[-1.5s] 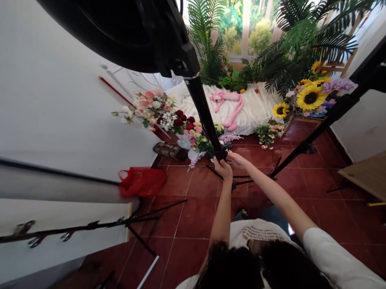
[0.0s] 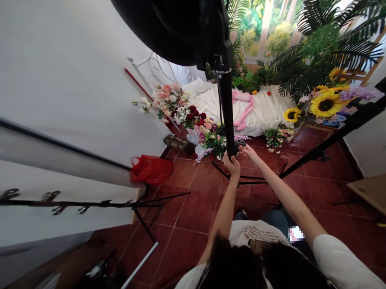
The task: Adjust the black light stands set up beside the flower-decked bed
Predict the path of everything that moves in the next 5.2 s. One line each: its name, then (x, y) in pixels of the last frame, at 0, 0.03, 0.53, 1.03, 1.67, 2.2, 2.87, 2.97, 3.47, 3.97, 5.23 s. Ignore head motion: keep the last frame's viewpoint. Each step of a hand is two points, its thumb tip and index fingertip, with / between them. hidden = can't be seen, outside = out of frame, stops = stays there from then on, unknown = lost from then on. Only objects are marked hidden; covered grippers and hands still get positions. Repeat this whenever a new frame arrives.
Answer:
black light stand with round lamp head: (230, 136) (230, 137) (229, 138) (229, 126) (229, 131) stops
left hand: (230, 156)/(229, 150) (230, 156)/(229, 150) (229, 153)/(230, 149) (233, 152)/(233, 150) (232, 152)/(232, 150) (231, 153)/(231, 151) (232, 151)/(232, 150) (231, 151)/(232, 150) (233, 152)/(232, 149) (234, 151)/(233, 149) (245, 169)/(237, 169)
right hand: (239, 151)/(237, 146) (238, 152)/(237, 146) (221, 148)/(226, 149) unknown

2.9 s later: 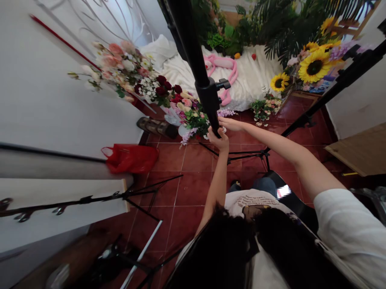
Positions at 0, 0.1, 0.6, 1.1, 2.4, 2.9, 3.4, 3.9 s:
black light stand with studio light: (319, 104) (319, 104) (319, 104) (319, 104) (319, 104) (362, 80) (369, 75) (364, 77)
left hand: (217, 126)/(216, 125) (216, 127)/(216, 126) (217, 127)/(217, 125) (218, 126)/(217, 124) (234, 144)/(225, 146) (315, 103)/(314, 107) (317, 104)/(315, 114) (318, 104)/(314, 114)
right hand: (214, 123)/(213, 123) (215, 123)/(213, 123) (214, 126)/(216, 122) (216, 124)/(217, 126) (259, 125)/(259, 126) (310, 124)/(306, 127) (314, 119)/(316, 129) (308, 120)/(311, 129)

